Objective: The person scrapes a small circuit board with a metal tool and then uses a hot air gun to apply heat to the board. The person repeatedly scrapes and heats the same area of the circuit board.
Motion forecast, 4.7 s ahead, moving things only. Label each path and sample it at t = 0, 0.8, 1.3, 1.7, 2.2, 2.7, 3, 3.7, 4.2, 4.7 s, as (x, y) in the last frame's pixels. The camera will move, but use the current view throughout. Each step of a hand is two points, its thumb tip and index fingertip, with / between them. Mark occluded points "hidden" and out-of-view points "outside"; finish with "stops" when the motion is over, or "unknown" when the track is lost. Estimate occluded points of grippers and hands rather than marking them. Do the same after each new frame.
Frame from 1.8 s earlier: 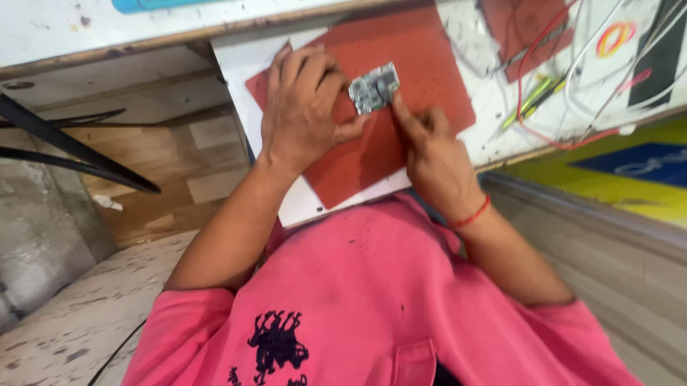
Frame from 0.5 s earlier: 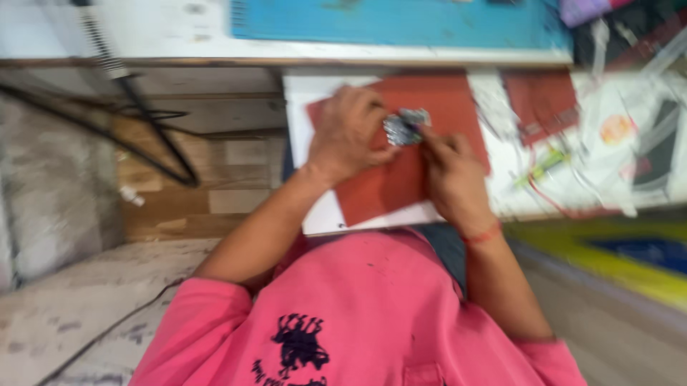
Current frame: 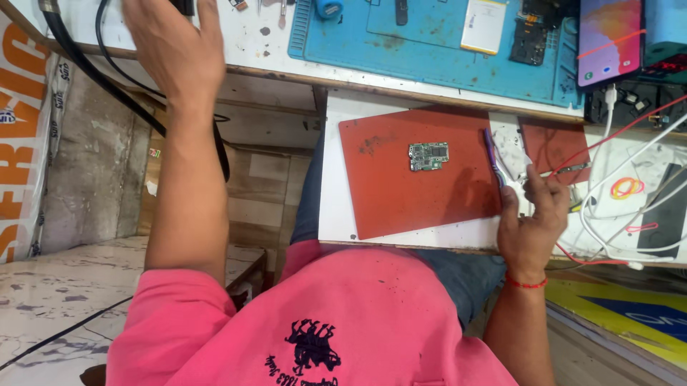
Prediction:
small green circuit board: (428, 157) (428, 157) (428, 157) (443, 156) stops
black hot air gun with hose: (182, 6) (425, 157) (371, 162) (368, 161) (377, 169) (376, 168) (373, 164) (370, 173) (372, 169) (377, 168)
purple and teal toothbrush: (497, 166) (525, 180) stops
left hand: outside (440, 181)/(439, 157) (400, 161)/(407, 142) (396, 160)/(401, 141) (405, 166)/(409, 145) (407, 166)/(410, 145) (407, 164)/(410, 143) (400, 165)/(402, 149) (401, 164)/(406, 147) (411, 172)/(412, 152)
right hand: (507, 190)/(526, 168) (471, 166)/(486, 143) (433, 179)/(458, 153) (473, 177)/(474, 147) (470, 173)/(473, 143) (468, 171)/(472, 143) (467, 172)/(471, 142) (456, 169)/(464, 143) stops

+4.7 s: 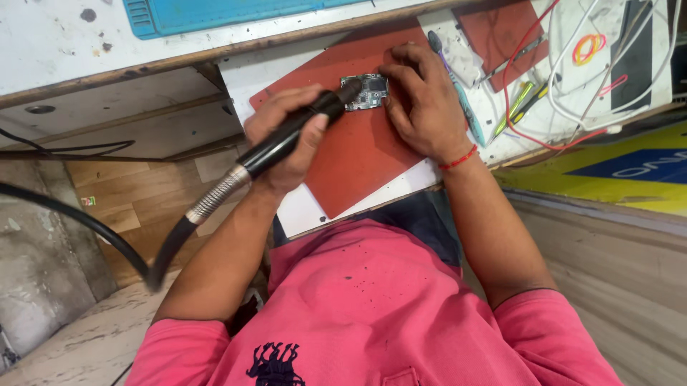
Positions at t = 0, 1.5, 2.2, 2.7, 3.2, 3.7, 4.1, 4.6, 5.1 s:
small green circuit board: (365, 91) (350, 96) (351, 97) (346, 88) (341, 87) (350, 88) stops
black hot air gun with hose: (289, 136) (268, 146) (275, 150) (282, 155) (275, 146) (276, 144) (286, 150) (270, 143) (284, 151)
left hand: (329, 125)/(321, 101) (301, 126)/(296, 105) (304, 129)/(299, 108) (310, 130)/(299, 108) (309, 129)/(300, 106) (313, 128)/(303, 103) (316, 127)/(307, 104) (310, 127)/(299, 106) (314, 130)/(306, 107)
right hand: (390, 96)/(386, 67) (374, 87)/(352, 63) (373, 89)/(359, 65) (373, 88)/(357, 62) (370, 90)/(355, 64) (374, 84)/(357, 59) (379, 83)/(361, 57) (378, 88)/(361, 64) (381, 90)/(363, 65)

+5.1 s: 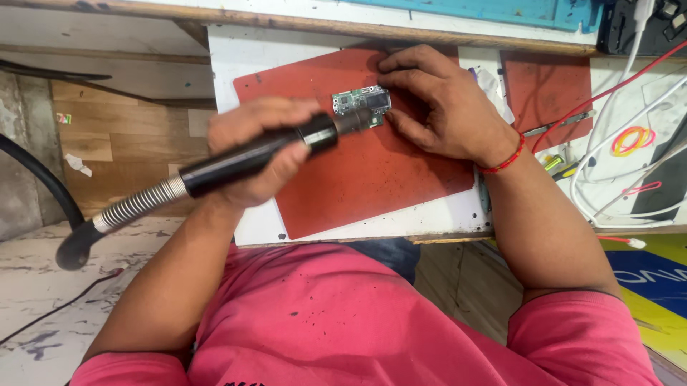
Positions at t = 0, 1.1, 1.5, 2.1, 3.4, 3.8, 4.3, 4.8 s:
small green circuit board: (362, 105) (360, 104) (369, 104) (363, 110) (356, 107) (347, 108) (352, 101) (353, 104)
black hot air gun with hose: (258, 157) (246, 147) (247, 141) (240, 136) (239, 158) (228, 159) (224, 165) (242, 160)
left hand: (302, 143)/(300, 112) (295, 134)/(294, 104) (298, 135)/(296, 105) (286, 131)/(287, 101) (282, 148)/(279, 118) (272, 147)/(269, 116) (267, 150)/(264, 117) (285, 152)/(279, 116)
right hand: (395, 114)/(384, 80) (393, 111)/(382, 77) (398, 109)/(385, 74) (391, 119)/(385, 82) (385, 112)/(371, 81) (377, 115)/(366, 79) (380, 111)/(375, 78) (378, 117)/(368, 82)

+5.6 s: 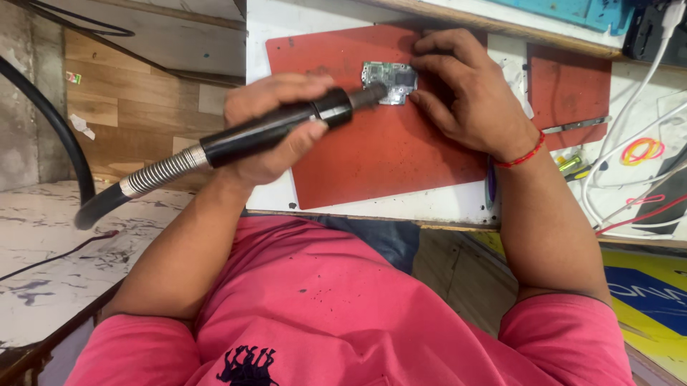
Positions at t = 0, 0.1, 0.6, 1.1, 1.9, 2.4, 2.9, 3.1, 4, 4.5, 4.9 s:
black hot air gun with hose: (275, 129) (269, 122) (274, 117) (279, 124) (266, 135) (261, 121) (270, 121) (273, 118) (272, 115) (277, 126) (267, 117)
left hand: (320, 126)/(318, 89) (315, 123)/(312, 87) (326, 125)/(322, 86) (328, 131)/(325, 92) (315, 127)/(313, 91) (313, 115)/(306, 81) (318, 125)/(316, 85) (322, 126)/(317, 86) (325, 131)/(320, 85) (328, 135)/(323, 91) (317, 115)/(307, 73)

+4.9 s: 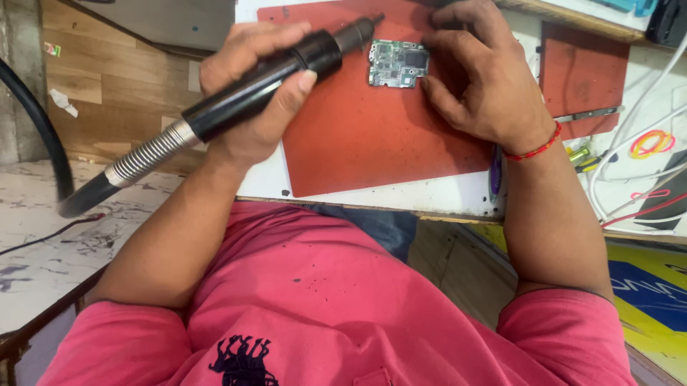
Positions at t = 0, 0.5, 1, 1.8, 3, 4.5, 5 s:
black hot air gun with hose: (262, 88) (272, 89) (282, 112) (286, 119) (277, 97) (289, 120) (289, 110)
left hand: (317, 86)/(307, 38) (329, 106)/(321, 56) (335, 122)/(333, 74) (337, 128)/(335, 84) (333, 107)/(329, 55) (339, 122)/(336, 70) (342, 111)/(337, 58)

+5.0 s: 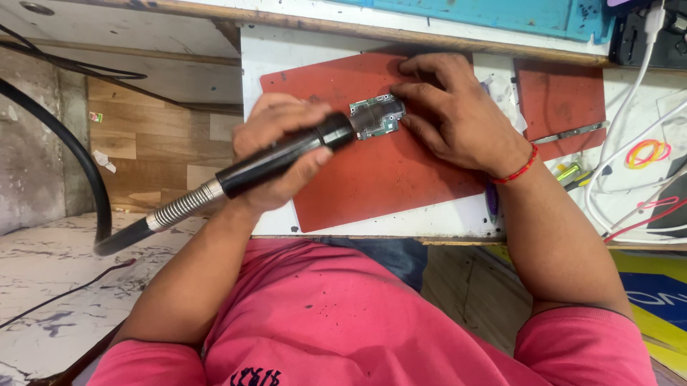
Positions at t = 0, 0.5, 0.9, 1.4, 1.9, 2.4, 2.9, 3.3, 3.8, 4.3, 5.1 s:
black hot air gun with hose: (284, 157) (275, 150) (278, 160) (282, 159) (274, 145) (268, 152) (269, 171) (279, 165) (280, 169) (278, 162) (274, 150)
left hand: (329, 153)/(321, 111) (327, 155)/(318, 117) (320, 156)/(312, 116) (327, 158)/(319, 118) (324, 152)/(316, 114) (314, 153)/(306, 117) (309, 158)/(300, 123) (321, 160)/(316, 125) (321, 160)/(314, 125) (319, 159)/(313, 122) (320, 153)/(313, 114)

